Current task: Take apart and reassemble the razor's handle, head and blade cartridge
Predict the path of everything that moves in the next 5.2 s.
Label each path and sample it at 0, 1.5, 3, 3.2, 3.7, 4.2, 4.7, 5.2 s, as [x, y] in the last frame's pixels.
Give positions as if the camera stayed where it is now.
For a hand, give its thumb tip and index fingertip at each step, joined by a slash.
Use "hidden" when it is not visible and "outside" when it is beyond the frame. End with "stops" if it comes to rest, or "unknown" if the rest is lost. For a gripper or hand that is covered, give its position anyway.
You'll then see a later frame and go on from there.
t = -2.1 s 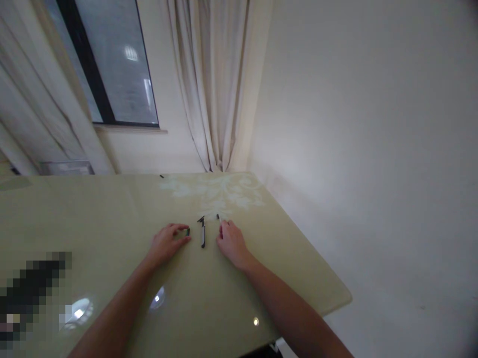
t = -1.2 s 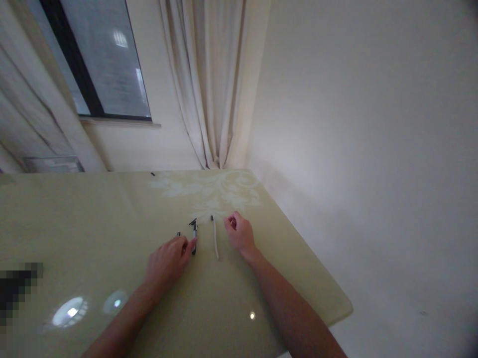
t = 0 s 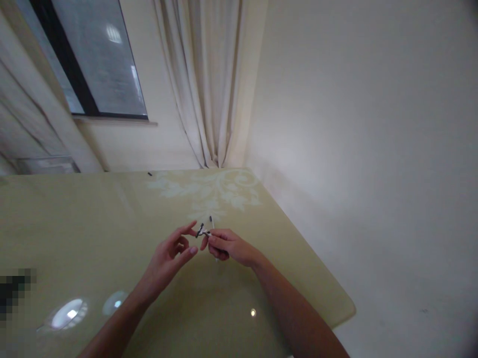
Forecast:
black and silver razor handle: [208, 235] [242, 212] [219, 224] [215, 229] [215, 233] [214, 243] [207, 231] [203, 240]
green razor blade cartridge: [176, 238] [176, 238] [178, 236] [192, 235] [199, 239] [197, 244] [191, 235] [192, 238]
green razor blade cartridge: [199, 230] [222, 233] [249, 225] stops
left hand: [196, 243]/[196, 223] [226, 240]/[226, 227] [182, 238]/[180, 231] [196, 240]/[193, 226] [202, 244]/[202, 227] [206, 243]/[207, 247] [196, 241]/[196, 227] [196, 247]/[197, 229]
right hand: [208, 238]/[204, 249] [244, 200]/[235, 215] [212, 224]/[212, 236] [205, 232]/[202, 238] [200, 243]/[203, 245] [200, 245]/[200, 240] [210, 233]/[202, 240] [205, 239]/[197, 251]

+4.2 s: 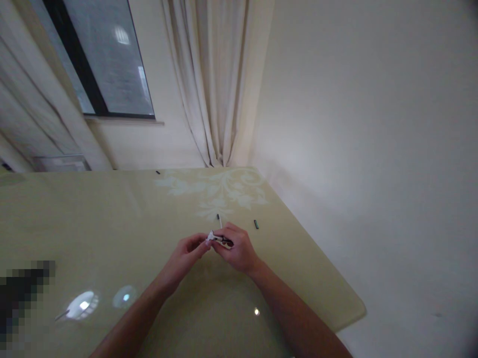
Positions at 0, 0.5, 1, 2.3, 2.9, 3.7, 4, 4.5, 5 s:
black and silver razor handle: [222, 241] [216, 229] [212, 237] [217, 236] [221, 236] [267, 218] [268, 220] [268, 220] [264, 218]
green razor blade cartridge: [207, 241] [201, 232] [202, 235] [204, 238] [205, 235] [259, 212] stops
left hand: [214, 241]/[215, 244] [204, 239]/[204, 225] [204, 244]/[205, 226] [208, 249]/[207, 230] [209, 244]/[207, 226] [227, 250]/[213, 260] [222, 250]/[212, 262] [216, 249]/[209, 264] [212, 237]/[206, 250]
right hand: [209, 243]/[208, 237] [218, 230]/[211, 237] [214, 236]/[206, 248] [213, 238]/[208, 246] [210, 238]/[210, 243] [263, 217]/[262, 221] [264, 219]/[264, 222] [263, 219]/[265, 222] [260, 209]/[257, 219]

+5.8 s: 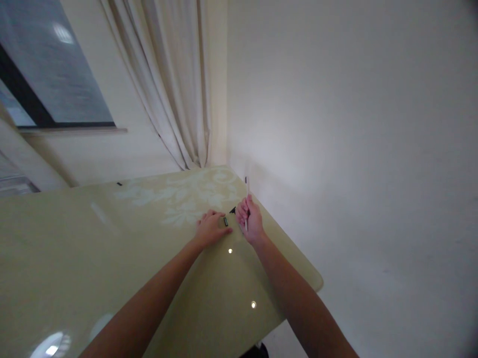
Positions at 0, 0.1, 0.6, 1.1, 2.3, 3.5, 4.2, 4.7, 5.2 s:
green razor blade cartridge: [225, 221] [224, 221] [187, 241] [166, 251] [183, 259] [162, 248] stops
white toothbrush: [247, 202] [246, 202] [238, 204] [161, 233] [167, 230] [168, 236] [163, 237] [164, 237] [159, 243]
left hand: [230, 229]/[224, 215] [230, 227]/[226, 216] [191, 242]/[188, 236] [176, 255]/[166, 244] [184, 263]/[180, 259] [166, 255]/[162, 243] [169, 255]/[165, 242] [166, 254]/[163, 240] [165, 255]/[161, 240]
right hand: [249, 193]/[246, 210] [247, 194]/[245, 211] [240, 199]/[231, 199] [176, 241]/[179, 249] [179, 252]/[189, 253] [190, 244]/[190, 254] [188, 244]/[186, 250] [189, 245]/[187, 248] [189, 249]/[187, 252]

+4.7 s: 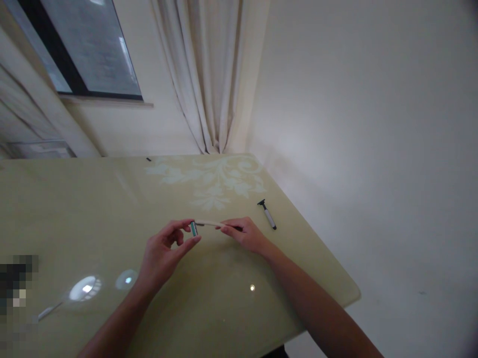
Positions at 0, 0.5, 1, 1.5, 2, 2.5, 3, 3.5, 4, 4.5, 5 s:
white toothbrush: [215, 225] [212, 230] [210, 234] [215, 231] [215, 225] [211, 229] [217, 224] [207, 232] [218, 224] [208, 231] [214, 224]

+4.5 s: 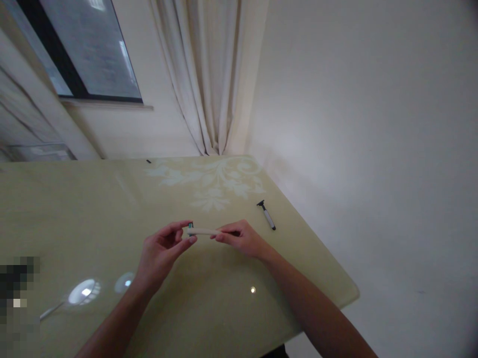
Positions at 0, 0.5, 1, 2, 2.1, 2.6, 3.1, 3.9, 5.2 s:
white toothbrush: [208, 232] [214, 225] [213, 226] [215, 225] [206, 235] [215, 224] [207, 232] [207, 235] [212, 230]

